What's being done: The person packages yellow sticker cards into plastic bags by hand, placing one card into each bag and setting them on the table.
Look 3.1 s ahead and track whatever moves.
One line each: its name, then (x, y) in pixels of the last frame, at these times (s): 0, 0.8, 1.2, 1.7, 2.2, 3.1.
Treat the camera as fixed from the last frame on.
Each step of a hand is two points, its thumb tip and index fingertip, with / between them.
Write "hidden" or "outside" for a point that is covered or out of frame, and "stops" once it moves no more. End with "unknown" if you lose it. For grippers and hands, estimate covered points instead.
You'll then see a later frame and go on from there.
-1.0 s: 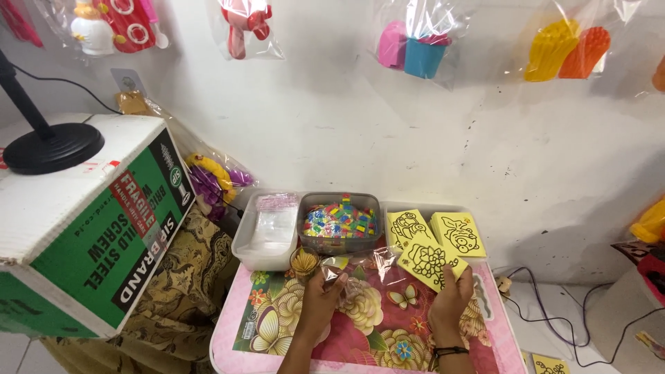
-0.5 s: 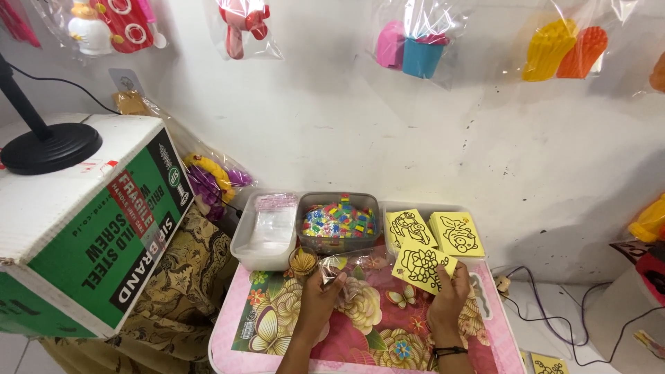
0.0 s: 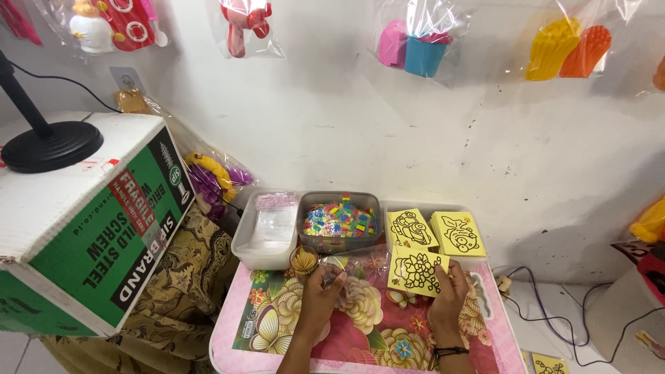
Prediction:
yellow sticker card with flower drawing: (417, 271) (401, 277) (395, 274) (391, 273) (381, 277) (371, 281)
right hand: (439, 268)/(436, 271) (421, 267)/(416, 261) (413, 267)/(420, 254) (396, 274)/(412, 254) (400, 270)/(406, 272) (398, 276)/(396, 273)

